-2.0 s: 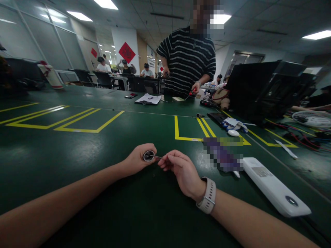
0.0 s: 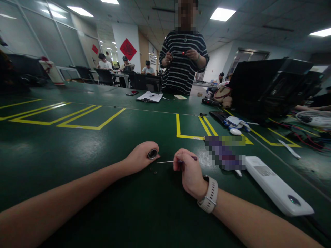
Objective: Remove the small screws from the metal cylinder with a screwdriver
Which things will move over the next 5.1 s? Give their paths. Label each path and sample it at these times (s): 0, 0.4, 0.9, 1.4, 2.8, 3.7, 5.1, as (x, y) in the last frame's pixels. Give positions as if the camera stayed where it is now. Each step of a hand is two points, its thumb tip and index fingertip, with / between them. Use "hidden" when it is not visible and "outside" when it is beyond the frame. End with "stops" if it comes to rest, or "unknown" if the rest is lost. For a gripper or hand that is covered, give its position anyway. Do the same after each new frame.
purple-handled screwdriver: (177, 161) (173, 157) (171, 162) (171, 160) stops
right hand: (177, 155)/(176, 161) (172, 154)/(168, 159) (167, 158)/(163, 164) (169, 157)/(165, 164) (172, 155)/(169, 159) stops

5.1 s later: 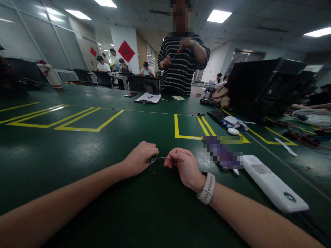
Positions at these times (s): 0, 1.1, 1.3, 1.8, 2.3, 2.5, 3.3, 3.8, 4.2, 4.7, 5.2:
small metal cylinder: (152, 159) (145, 144) (140, 139) (137, 134) (135, 145) (137, 149) (143, 158) (142, 162) (141, 163) (139, 153) (141, 154)
purple-handled screwdriver: (170, 158) (173, 157) (171, 153) (171, 158) (169, 161) (169, 166) (162, 189) (161, 193) (159, 192) (178, 157) (177, 160)
tiny dark screw: hidden (149, 170) (149, 170) (149, 170) (149, 170) (149, 170) (149, 170) (149, 170) (149, 170) (149, 170) (162, 168)
left hand: (152, 157)/(154, 161) (155, 147)/(148, 144) (151, 142)/(144, 136) (138, 139)/(140, 128) (134, 152)/(139, 138) (137, 154)/(142, 141) (146, 163)/(149, 151) (145, 163)/(149, 154) (146, 161)/(148, 154) (144, 157)/(142, 146) (144, 159)/(143, 149)
right hand: (171, 156)/(169, 159) (174, 142)/(173, 156) (168, 154)/(164, 154) (167, 149)/(167, 160) (165, 153)/(165, 162) (160, 165)/(162, 174) (155, 190)/(148, 188) (153, 193)/(147, 191) (154, 192)/(147, 191) (173, 152)/(172, 158) (170, 156)/(170, 165)

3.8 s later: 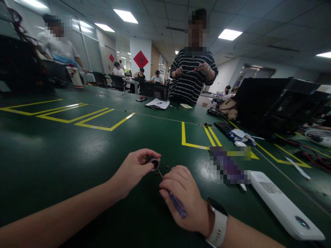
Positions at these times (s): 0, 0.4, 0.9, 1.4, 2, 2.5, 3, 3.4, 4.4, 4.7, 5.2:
small metal cylinder: (154, 163) (154, 164) (152, 155) (153, 156) (155, 157) (157, 162) (155, 165) (156, 165) (155, 164) (155, 165) (156, 166)
purple-handled screwdriver: (172, 195) (170, 193) (187, 163) (186, 165) (189, 168) (178, 180) (174, 187) (174, 189) (167, 192) stops
left hand: (158, 164)/(160, 157) (158, 163)/(160, 157) (157, 159)/(155, 148) (156, 160)/(155, 151) (160, 160)/(159, 151) (161, 164)/(163, 156) (159, 164)/(162, 159) (160, 165)/(163, 159) (160, 166)/(162, 158) (160, 166)/(162, 159) (160, 167)/(163, 160)
right hand: (164, 193)/(159, 191) (165, 193)/(159, 190) (183, 157)/(181, 164) (179, 161)/(179, 170) (182, 163)/(178, 170) (169, 179)/(165, 180) (166, 186)/(161, 186) (165, 188)/(161, 189) (161, 190)/(156, 191) stops

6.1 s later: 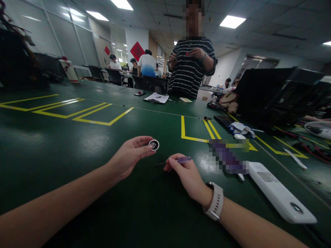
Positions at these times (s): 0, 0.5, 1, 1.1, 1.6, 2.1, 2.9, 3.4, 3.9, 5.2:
small metal cylinder: (154, 145) (155, 146) (158, 155) (158, 156) (157, 159) (157, 158) (157, 158) (156, 155) (158, 141) (157, 151)
purple-handled screwdriver: (175, 161) (177, 164) (180, 168) (179, 169) (175, 175) (173, 175) (173, 177) (176, 174) (183, 156) (176, 158)
tiny dark screw: (156, 165) (159, 171) (159, 153) hidden hidden hidden hidden hidden hidden hidden
left hand: (154, 146)/(154, 139) (155, 149)/(157, 141) (161, 156)/(160, 149) (161, 157)/(160, 150) (159, 158)/(161, 155) (159, 157)/(160, 155) (159, 158)/(159, 154) (159, 155)/(159, 149) (163, 149)/(161, 141) (167, 153)/(160, 155)
right hand: (169, 158)/(166, 163) (171, 160)/(169, 168) (173, 166)/(168, 168) (172, 167)/(166, 169) (169, 174)/(163, 176) (167, 174)/(163, 175) (167, 176)/(163, 176) (169, 173)/(164, 174) (176, 153)/(172, 154) (177, 158)/(168, 158)

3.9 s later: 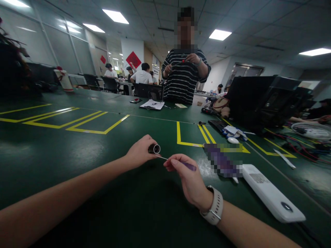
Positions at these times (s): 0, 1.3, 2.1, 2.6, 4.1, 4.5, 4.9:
small metal cylinder: (154, 149) (153, 159) (157, 154) (155, 157) (157, 160) stops
purple-handled screwdriver: (177, 163) (171, 165) (176, 161) (174, 163) (176, 164) (178, 164) (174, 172)
left hand: (159, 156)/(157, 149) (163, 161)/(156, 162) (165, 157)/(159, 158) (164, 159)/(158, 159) (165, 162)/(160, 162) stops
right hand: (171, 160)/(167, 161) (172, 164)/(164, 166) (177, 159)/(171, 159) (175, 161)/(169, 161) (180, 161)/(174, 165) (180, 161)/(176, 166) (170, 169)/(161, 171)

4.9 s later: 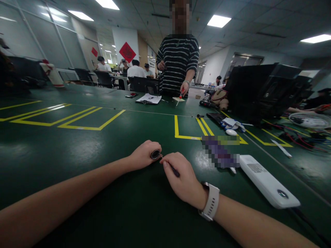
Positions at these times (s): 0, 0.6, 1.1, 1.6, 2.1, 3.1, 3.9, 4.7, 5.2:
purple-handled screwdriver: (170, 166) (170, 156) (171, 155) (171, 156) (174, 156) (177, 159) (173, 157) stops
right hand: (166, 163)/(156, 166) (172, 152)/(166, 156) (173, 151)/(166, 155) (173, 152)/(167, 155) (177, 153)/(172, 157) (175, 155)/(170, 162) (170, 154)/(164, 160) (172, 154)/(167, 162) (175, 152)/(171, 157)

